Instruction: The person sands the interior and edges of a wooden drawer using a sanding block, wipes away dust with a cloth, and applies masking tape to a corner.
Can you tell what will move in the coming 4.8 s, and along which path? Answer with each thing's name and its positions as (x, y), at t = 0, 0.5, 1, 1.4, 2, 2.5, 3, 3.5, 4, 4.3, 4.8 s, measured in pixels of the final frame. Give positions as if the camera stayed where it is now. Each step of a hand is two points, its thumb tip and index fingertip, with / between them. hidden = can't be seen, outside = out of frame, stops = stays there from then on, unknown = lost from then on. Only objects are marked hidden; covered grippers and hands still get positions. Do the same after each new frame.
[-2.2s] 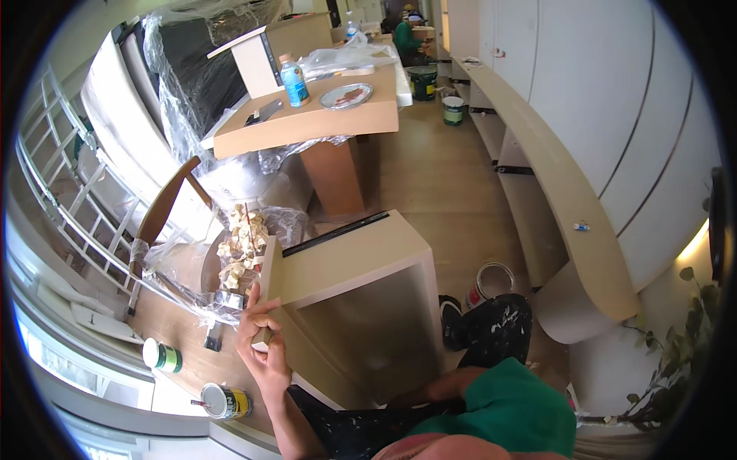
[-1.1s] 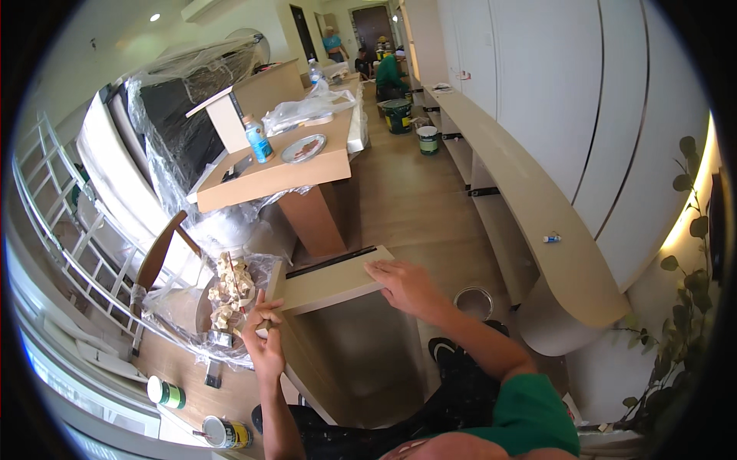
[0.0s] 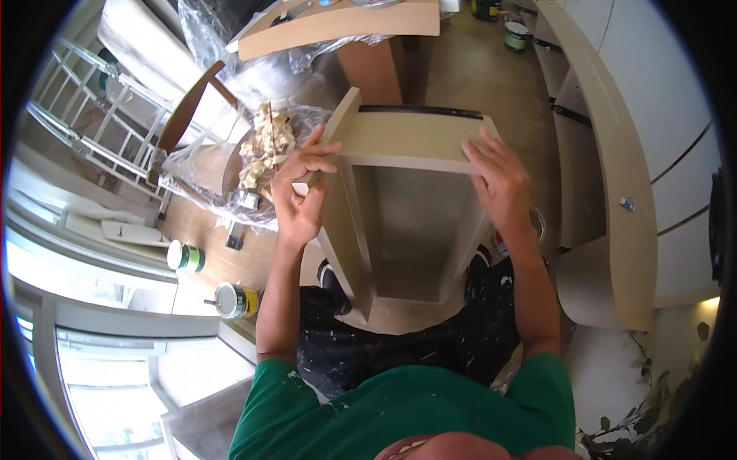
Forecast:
beige wooden drawer: (405, 201) (398, 198) (404, 198) (400, 183) (407, 179) (394, 192) (416, 215) (421, 209) (421, 215) (413, 206) (414, 209)
roll of masking tape: hidden hidden hidden hidden hidden hidden hidden (568, 339) (568, 339) (558, 331) (541, 315)
left hand: (317, 186)/(328, 169) (329, 177)/(338, 164) (341, 154)/(344, 142) (330, 142)/(339, 130) (317, 143)/(327, 127) (318, 148)/(326, 136) (337, 171)/(345, 159) (314, 198)/(322, 187) (292, 193)/(305, 182) (289, 225)/(298, 209) (332, 233)/(337, 216)
right hand: (476, 169)/(466, 142) (366, 199)/(367, 153) (375, 268)/(372, 250) (347, 190)/(345, 157) (373, 297)/(374, 300) (374, 233)/(373, 246) (515, 283)/(522, 266) (498, 286)/(516, 267) (469, 360)/(475, 358) (467, 348)/(469, 351) (531, 298)/(536, 296)

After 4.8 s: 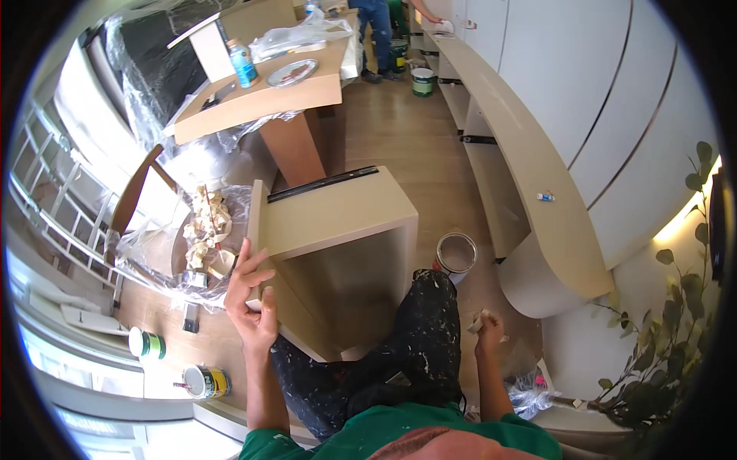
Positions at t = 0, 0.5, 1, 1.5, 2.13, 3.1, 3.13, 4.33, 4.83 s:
beige wooden drawer: (334, 259) (323, 277) stops
roll of masking tape: (480, 321) (263, 429) (290, 334) (281, 347) (326, 345) (348, 329) (350, 324) (336, 282) (318, 303)
small scrap of masking tape: hidden hidden hidden hidden hidden hidden hidden (348, 266) (324, 247)
left hand: (268, 290)/(270, 275) (257, 250)/(269, 228) (326, 264)/(344, 245) (308, 255)/(315, 249) (297, 246)/(325, 223) (337, 283)/(340, 247) (334, 283)/(334, 242) (341, 274)/(343, 261) (322, 245)/(324, 243)
right hand: (482, 315)/(488, 311) (422, 301)/(432, 273) (368, 326)/(377, 302) (358, 334)/(369, 309) (389, 324)/(405, 284) (401, 312)/(404, 265) (400, 312)/(402, 266) (359, 271)/(361, 264) (378, 276)/(369, 271)

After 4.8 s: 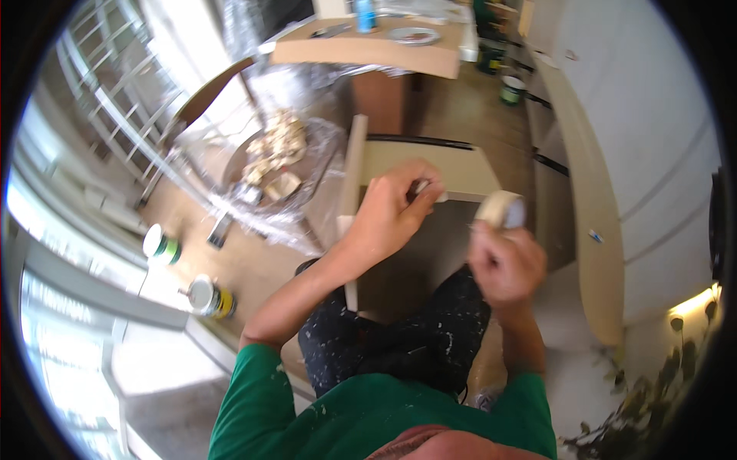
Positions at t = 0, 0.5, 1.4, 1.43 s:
roll of masking tape: (500, 214) (542, 277) (555, 288) (553, 286)
small scrap of masking tape: (435, 193) (293, 122) (264, 147) (260, 147)
left hand: (434, 191)/(436, 190) (285, 129)/(288, 113) (282, 155)/(277, 157) (279, 156)/(273, 157)
right hand: (477, 235)/(481, 225) (547, 283)/(547, 274) (561, 291)/(561, 286) (560, 289)/(560, 284)

